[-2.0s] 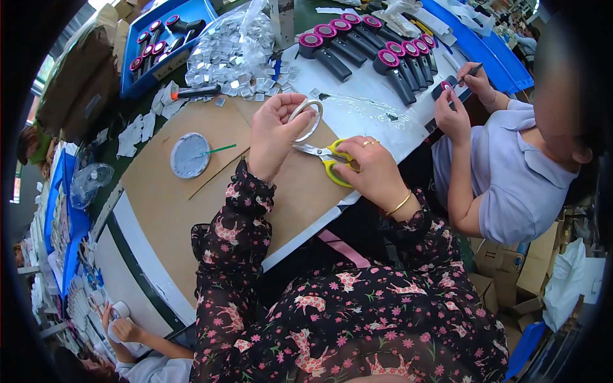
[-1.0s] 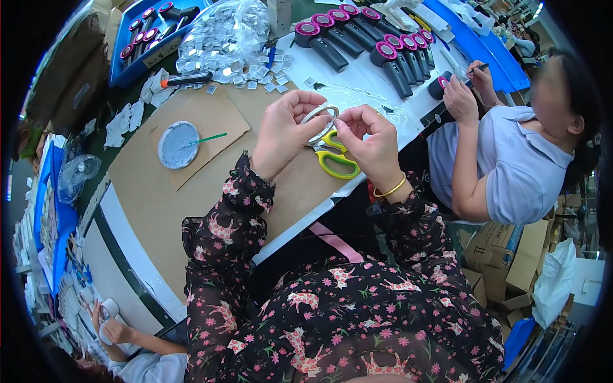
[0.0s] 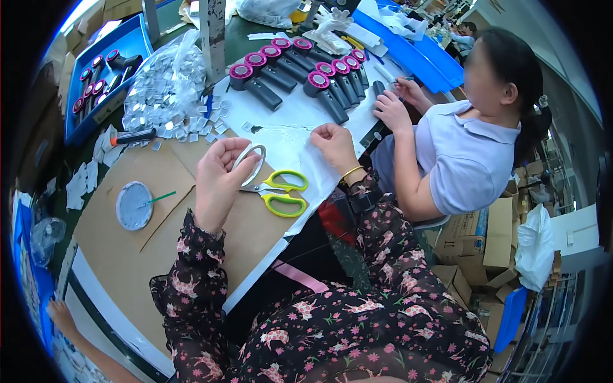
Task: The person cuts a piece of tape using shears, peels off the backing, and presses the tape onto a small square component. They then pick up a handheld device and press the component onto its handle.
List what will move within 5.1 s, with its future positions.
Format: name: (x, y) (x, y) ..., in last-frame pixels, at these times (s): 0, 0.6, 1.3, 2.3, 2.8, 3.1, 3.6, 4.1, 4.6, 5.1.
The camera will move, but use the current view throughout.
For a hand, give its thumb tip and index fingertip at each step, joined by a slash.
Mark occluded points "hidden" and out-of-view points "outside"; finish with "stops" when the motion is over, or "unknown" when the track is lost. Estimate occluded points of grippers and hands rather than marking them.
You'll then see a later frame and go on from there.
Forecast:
thin white tape roll: (250, 165) (254, 157) (255, 154) (255, 153) (256, 153) (256, 153) (257, 153) (256, 154) (261, 158) hidden
left hand: (257, 155)/(251, 142) (260, 151)/(254, 139) (262, 150)/(256, 138) (263, 150)/(257, 138) (264, 151)/(258, 139) (264, 150)/(258, 138) (265, 150)/(259, 138) (264, 151)/(258, 139) (260, 141)/(260, 134) (291, 153)/(296, 149)
right hand: (313, 134)/(315, 133) (317, 129)/(319, 128) (319, 129)/(320, 129) (321, 127)/(320, 129) (321, 129)/(321, 129) (321, 130)/(321, 129) (323, 127)/(322, 128) (329, 125)/(326, 123) (328, 146)/(324, 141) (313, 151)/(308, 142)

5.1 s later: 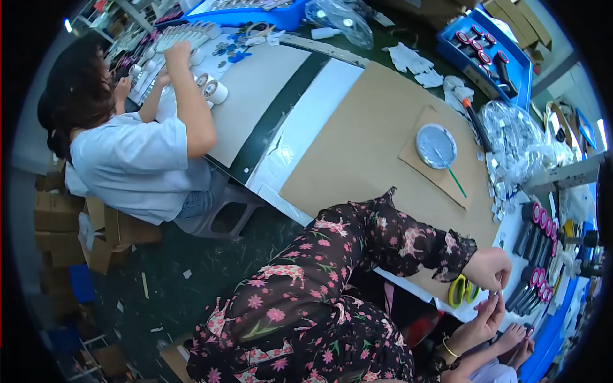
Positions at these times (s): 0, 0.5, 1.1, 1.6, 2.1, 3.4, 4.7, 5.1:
thin white tape roll: hidden hidden (483, 274) (482, 277) (496, 254) (492, 251) (486, 275) (486, 275)
yellow-handled shears: (462, 287) (462, 287) (462, 287) (462, 287) (462, 287) (472, 315) (462, 309) (463, 309)
left hand: (495, 286)/(496, 288) (493, 299)/(495, 294) (489, 289)/(489, 288) (487, 293)/(487, 292) (503, 272)/(500, 270) (502, 269)/(496, 266) (499, 276)/(496, 276) (500, 277)/(497, 276)
right hand: (494, 300)/(498, 292) (494, 305)/(495, 299) (487, 297)/(490, 294) (486, 296)/(487, 294) (475, 290)/(485, 287) (466, 323)/(465, 306) (448, 306)/(455, 303) (449, 305)/(455, 303)

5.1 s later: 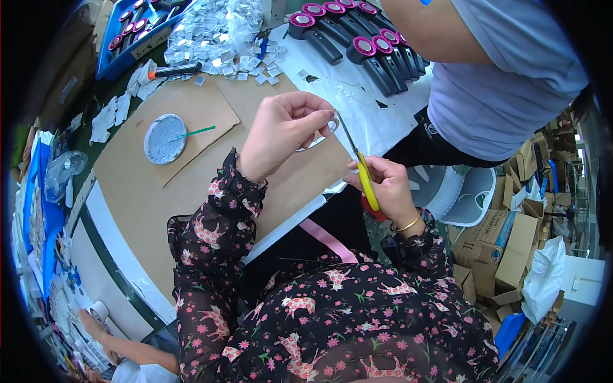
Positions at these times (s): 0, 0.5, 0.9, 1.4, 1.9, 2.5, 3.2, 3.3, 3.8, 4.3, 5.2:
thin white tape roll: (320, 133) (319, 127) (319, 123) (311, 108) (308, 109) (302, 110) (300, 109) (303, 109) (317, 119) (309, 114) (310, 114)
yellow-handled shears: (361, 165) (361, 164) (363, 157) (361, 158) (358, 157) (355, 153) (328, 155) stops
right hand: (348, 180)/(351, 169) (348, 178)/(351, 172) (354, 167)/(369, 160) (354, 169)/(375, 161) (352, 170)/(371, 157) (357, 166)/(369, 150) (337, 161)/(343, 143) (336, 153)/(339, 140) (339, 124)/(343, 120) (360, 106)/(360, 105) (370, 98)/(371, 99)

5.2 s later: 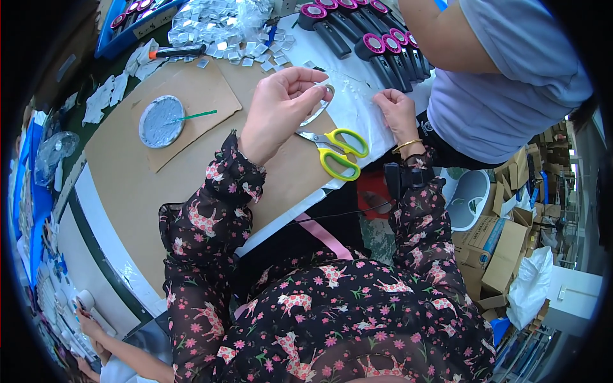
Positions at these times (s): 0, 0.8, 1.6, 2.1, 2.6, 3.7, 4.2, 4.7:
thin white tape roll: (318, 104) (319, 113) (298, 95) (294, 91) (326, 112) (325, 115) (312, 91) (310, 90)
yellow-handled shears: (332, 148) (332, 148) (331, 147) (348, 140) (363, 152) (365, 152) (362, 143) (362, 147)
left hand: (322, 89)/(325, 81) (345, 111)/(349, 105) (326, 89)/(326, 90) (321, 83)/(322, 85) (331, 96)/(331, 97) (327, 103)/(330, 104) (323, 92)/(319, 83) (325, 97)/(321, 80)
right hand: (374, 95)/(374, 96) (358, 107)/(353, 107) (338, 157)/(346, 140) (354, 161)/(358, 142) (354, 170)/(357, 150) (356, 166)/(360, 152) (362, 154)/(374, 140) (359, 160)/(372, 145)

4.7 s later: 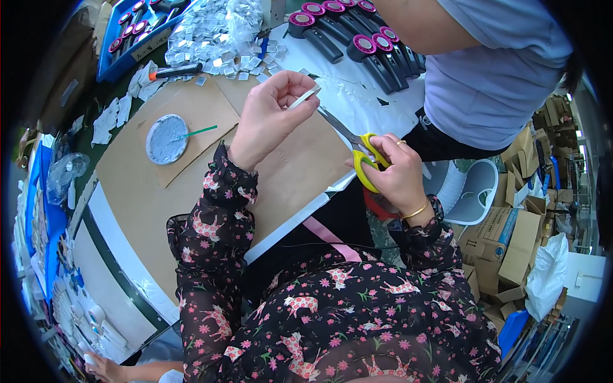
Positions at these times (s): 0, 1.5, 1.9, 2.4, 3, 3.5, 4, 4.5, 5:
thin white tape roll: (304, 98) (310, 118) (308, 119) (310, 119) (310, 119) (312, 117) (315, 116) stops
left hand: (319, 102)/(313, 86) (319, 108)/(318, 94) (317, 106)/(316, 95) (318, 105)/(316, 94) (320, 106)/(316, 96) (323, 105)/(318, 93) (322, 105)/(318, 91) (323, 109)/(321, 94) (324, 112)/(324, 96)
right hand: (360, 162)/(371, 145) (374, 163)/(381, 146) (368, 161)/(385, 142) (375, 160)/(384, 144) (375, 162)/(383, 146) (372, 161)/(378, 147) (367, 163)/(376, 148) (369, 163)/(375, 148) (363, 167)/(373, 152)

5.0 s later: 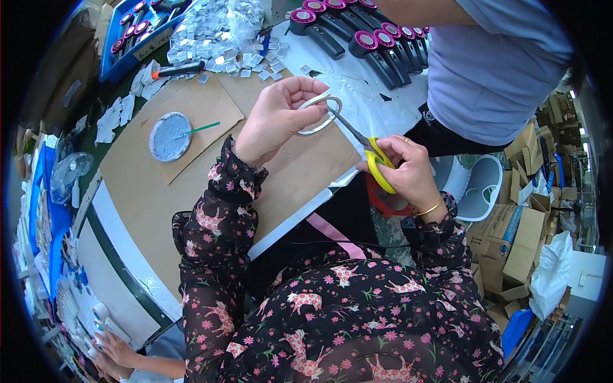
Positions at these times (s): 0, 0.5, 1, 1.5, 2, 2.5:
thin white tape roll: (319, 115) (320, 116) (305, 99) (319, 110) (311, 106) hidden
yellow-handled shears: (369, 149) (371, 148) (339, 150) (334, 146) stops
left hand: (326, 108)/(326, 91) (327, 109)/(327, 93) (311, 88)/(308, 75) (328, 101)/(324, 84) (320, 93)/(319, 81) unknown
right hand: (367, 163)/(376, 147) (370, 162)/(378, 147) (348, 160)/(353, 141) (344, 114)/(344, 108) (361, 99)/(359, 96) (376, 98)/(379, 98)

